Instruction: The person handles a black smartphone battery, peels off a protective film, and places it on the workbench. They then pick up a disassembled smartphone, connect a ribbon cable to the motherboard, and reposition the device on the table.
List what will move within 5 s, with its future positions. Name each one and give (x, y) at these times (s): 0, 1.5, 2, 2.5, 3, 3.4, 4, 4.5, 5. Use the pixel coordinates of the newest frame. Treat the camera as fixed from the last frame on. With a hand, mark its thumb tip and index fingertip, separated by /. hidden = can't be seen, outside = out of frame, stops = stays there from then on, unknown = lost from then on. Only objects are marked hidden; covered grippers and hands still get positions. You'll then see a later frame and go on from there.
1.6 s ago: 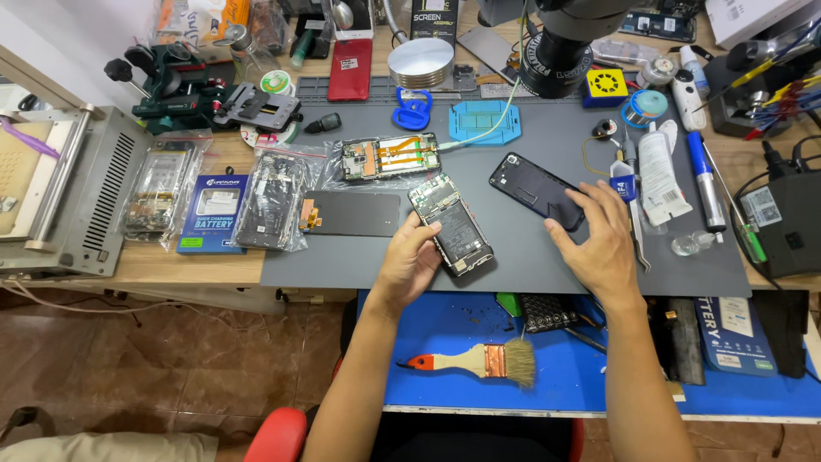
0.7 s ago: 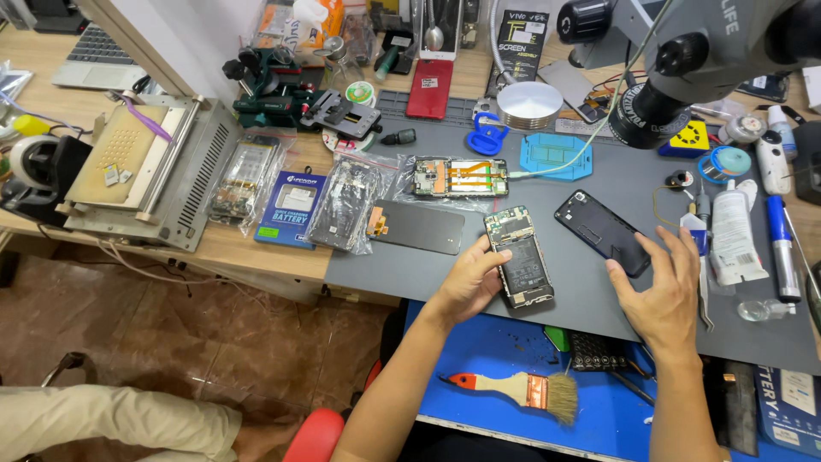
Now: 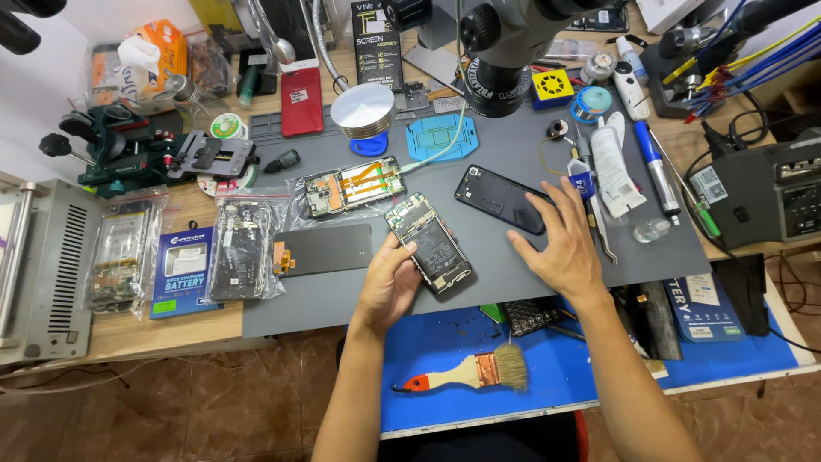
left hand: (419, 241)/(421, 211) (417, 236)/(420, 223) stops
right hand: (509, 232)/(529, 196) (509, 237)/(527, 193) (508, 237)/(527, 191) (507, 240)/(528, 193) (507, 240)/(528, 194) (515, 234)/(529, 197) (502, 211)/(503, 204) (493, 208)/(501, 193) (536, 208)/(531, 203)

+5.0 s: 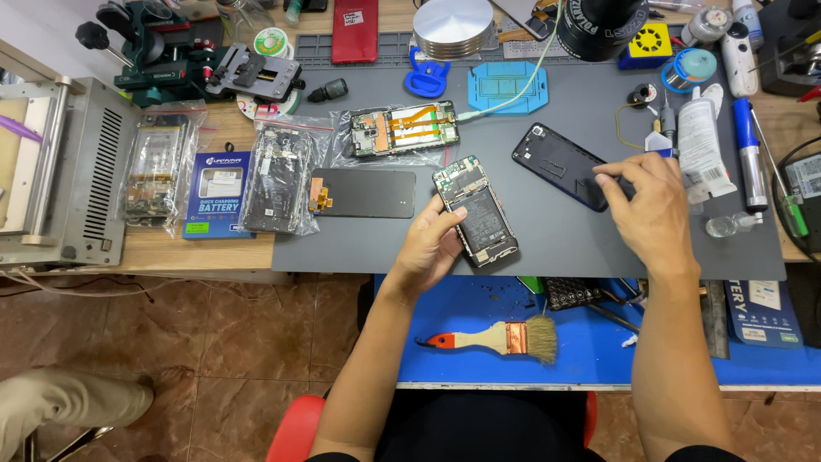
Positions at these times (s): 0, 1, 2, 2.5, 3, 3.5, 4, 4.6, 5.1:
left hand: (465, 209)/(474, 184) (468, 208)/(470, 177) (467, 206)/(468, 174) (480, 195)/(478, 169) (479, 201)/(477, 174) stops
right hand: (603, 179)/(598, 173) (584, 168)/(583, 163) (558, 188)/(591, 146) (557, 189)/(589, 146) (557, 190)/(588, 148) (556, 190)/(588, 146) (566, 180)/(585, 147) (582, 176)/(596, 119) (564, 183)/(591, 145)

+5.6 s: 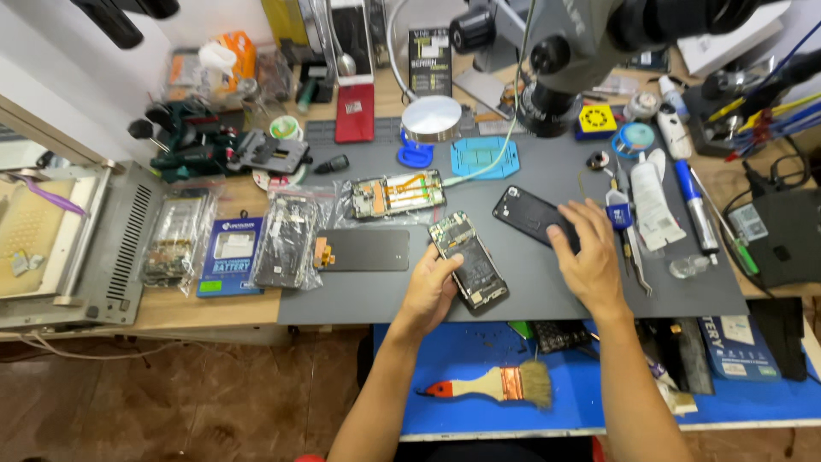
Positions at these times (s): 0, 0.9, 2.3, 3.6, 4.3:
left hand: (463, 254)/(461, 232) (462, 256)/(459, 234) (465, 260)/(465, 235) (462, 263)/(460, 245) (458, 261)/(447, 244)
right hand: (551, 230)/(560, 208) (573, 235)/(564, 240) (573, 220)/(570, 217) (487, 299)/(486, 249) (489, 294)/(485, 249)

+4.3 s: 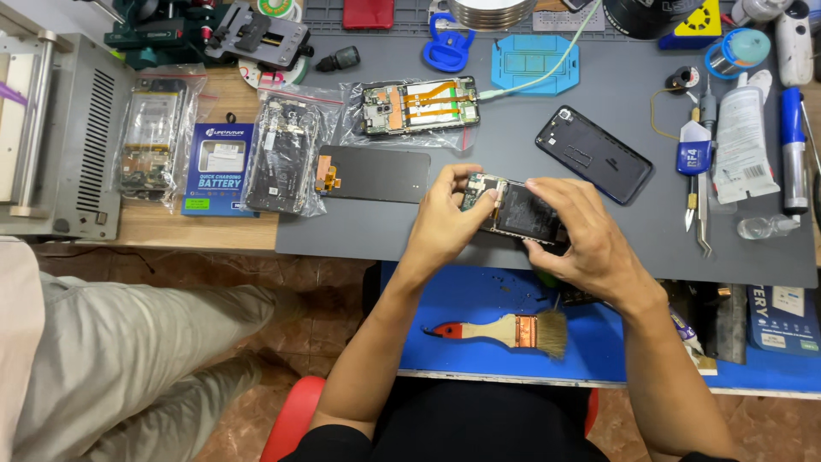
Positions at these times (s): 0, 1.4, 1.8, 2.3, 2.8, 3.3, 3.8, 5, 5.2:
opened smartphone with black battery: (513, 210) (527, 214) (531, 213) stops
black screen panel with orange flex cable: (373, 175) (415, 177) stops
small thin white stick: hidden hidden hidden hidden hidden hidden (518, 217) (474, 181) (479, 180)
left hand: (490, 195)/(477, 171) (417, 202)/(420, 186) (430, 190)/(433, 175) (422, 188)/(429, 177) (423, 190)/(428, 178) (435, 192)/(446, 179) (520, 223)/(525, 219) (475, 201)/(478, 204) (474, 201)/(477, 208)
right hand: (521, 238)/(527, 184) (543, 243)/(544, 189) (538, 238)/(539, 202) (576, 77)/(572, 75) (544, 56)/(545, 56) (587, 134)/(589, 145) (526, 211)/(518, 227) (738, 175)/(737, 158) (748, 201)/(744, 184)

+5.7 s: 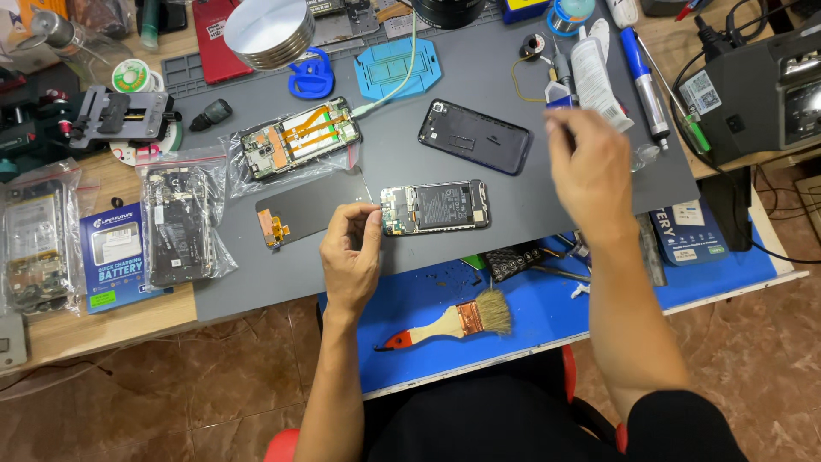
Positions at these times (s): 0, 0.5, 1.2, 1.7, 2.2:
gray precision screwdriver: (562, 67) (541, 87) (508, 118) (549, 79) (544, 86)
right hand: (556, 125)/(546, 115) (575, 66)/(578, 60) (497, 124)/(503, 106) (557, 78)/(547, 71) (538, 94)/(536, 74)

